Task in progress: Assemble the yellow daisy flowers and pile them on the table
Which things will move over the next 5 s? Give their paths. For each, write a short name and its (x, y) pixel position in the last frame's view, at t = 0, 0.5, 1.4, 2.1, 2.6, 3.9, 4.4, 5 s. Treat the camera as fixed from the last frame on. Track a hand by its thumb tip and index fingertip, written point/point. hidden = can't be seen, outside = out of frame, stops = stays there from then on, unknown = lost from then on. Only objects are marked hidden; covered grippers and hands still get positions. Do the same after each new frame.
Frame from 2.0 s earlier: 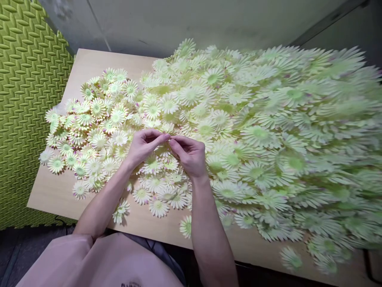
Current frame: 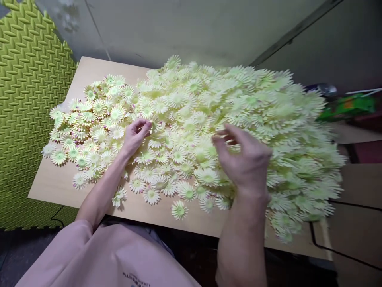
left hand: (152, 124)/(151, 126) (155, 122)/(155, 129) (126, 134)/(128, 129) (113, 201)/(117, 200) (137, 156)/(141, 142) (127, 122)/(134, 112) (147, 132)/(149, 127) (162, 135)/(171, 133)
right hand: (212, 141)/(219, 125) (195, 163)/(207, 148) (177, 149)/(200, 123) (183, 141)/(175, 128) (224, 118)/(224, 107) (202, 129)/(231, 93) (163, 146)/(160, 132) (168, 144)/(170, 131)

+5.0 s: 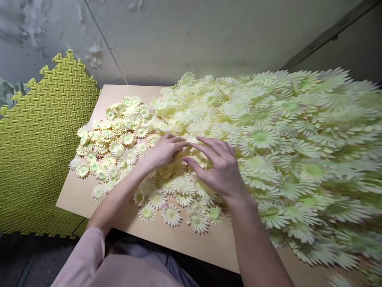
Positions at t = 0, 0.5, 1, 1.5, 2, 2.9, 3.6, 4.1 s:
yellow daisy with pink tips: hidden hidden hidden hidden hidden (199, 151) (180, 146) (178, 150)
left hand: (180, 149)/(190, 147) (159, 137)/(161, 132) (186, 150)/(192, 145) (167, 127)/(170, 109) (161, 129)/(164, 122) (131, 130)/(133, 120) (180, 152)/(179, 142) (175, 154)/(176, 151)
right hand: (186, 158)/(188, 145) (188, 163)/(187, 151) (201, 154)/(197, 142) (186, 158)/(197, 143) (163, 153)/(161, 146) (207, 155)/(226, 131) (184, 152)/(182, 151) (167, 163)/(178, 136)

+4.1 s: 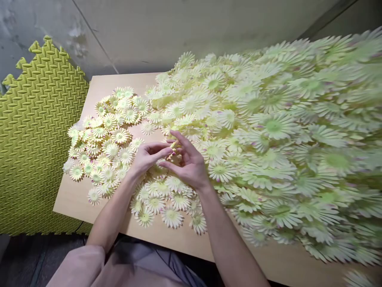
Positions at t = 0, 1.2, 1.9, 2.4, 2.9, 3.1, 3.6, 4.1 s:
yellow daisy with pink tips: (175, 147) (170, 144) (170, 149) (167, 145) (171, 145) (171, 146) stops
left hand: (172, 152)/(173, 148) (167, 145)/(167, 140) (169, 146)/(171, 145) (167, 144)/(167, 144) (169, 145)/(173, 140) (169, 146)/(172, 142) (170, 146)/(173, 144) (173, 146)/(176, 142)
right hand: (163, 162)/(174, 131) (176, 150)/(180, 133) (167, 158)/(172, 149) (169, 155)/(168, 149) (170, 155)/(170, 149) (171, 155)/(171, 149) (170, 154)/(170, 148) (173, 153)/(171, 148)

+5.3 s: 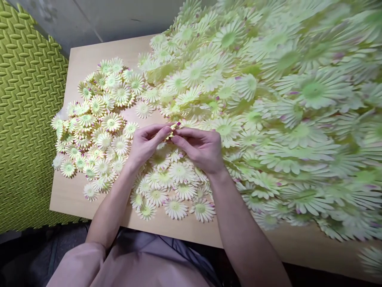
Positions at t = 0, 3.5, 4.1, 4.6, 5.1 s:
clear plastic cup with white contents: hidden (84, 187) (77, 187) (78, 180) (78, 180)
left hand: (171, 130)/(174, 127) (154, 128)/(164, 130) (152, 125)/(163, 130) unknown
right hand: (171, 141)/(170, 135) (80, 180)/(81, 179) (72, 179)/(74, 180) (105, 139)/(106, 142) (150, 125)/(149, 112)

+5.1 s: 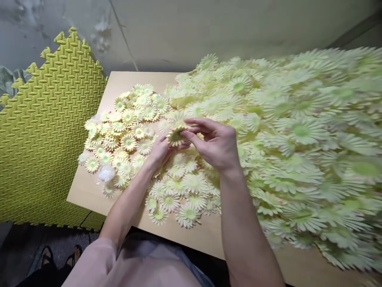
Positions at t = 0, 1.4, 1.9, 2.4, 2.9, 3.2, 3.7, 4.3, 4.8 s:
yellow daisy with green center: (175, 136) (189, 142) (189, 136) (189, 139) (194, 140) (194, 139) (196, 141) (197, 137) (195, 135)
left hand: (178, 131)/(182, 133) (193, 144)/(186, 138) (189, 138)/(187, 135) (193, 143)/(184, 143) (192, 141)/(188, 140) (193, 142)/(189, 140) (193, 143)/(187, 139) (195, 145)/(189, 139) (191, 138)/(193, 133)
right hand: (182, 135)/(182, 125) (194, 140)/(193, 149) (195, 139)/(189, 140) (196, 138)/(192, 138) (195, 142)/(195, 138) (197, 139)/(195, 139) (199, 139)/(198, 134) (196, 144)/(193, 149) (192, 146)/(192, 144)

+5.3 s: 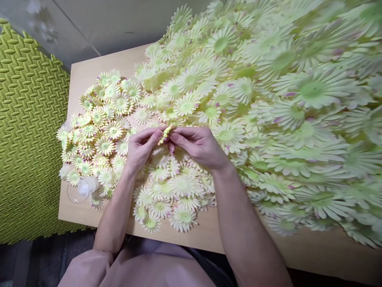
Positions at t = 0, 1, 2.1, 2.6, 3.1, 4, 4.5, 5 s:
right hand: (170, 141)/(167, 148) (171, 135)/(165, 140) (170, 133)/(174, 127) (170, 134)/(167, 133) (170, 134)/(167, 136) stops

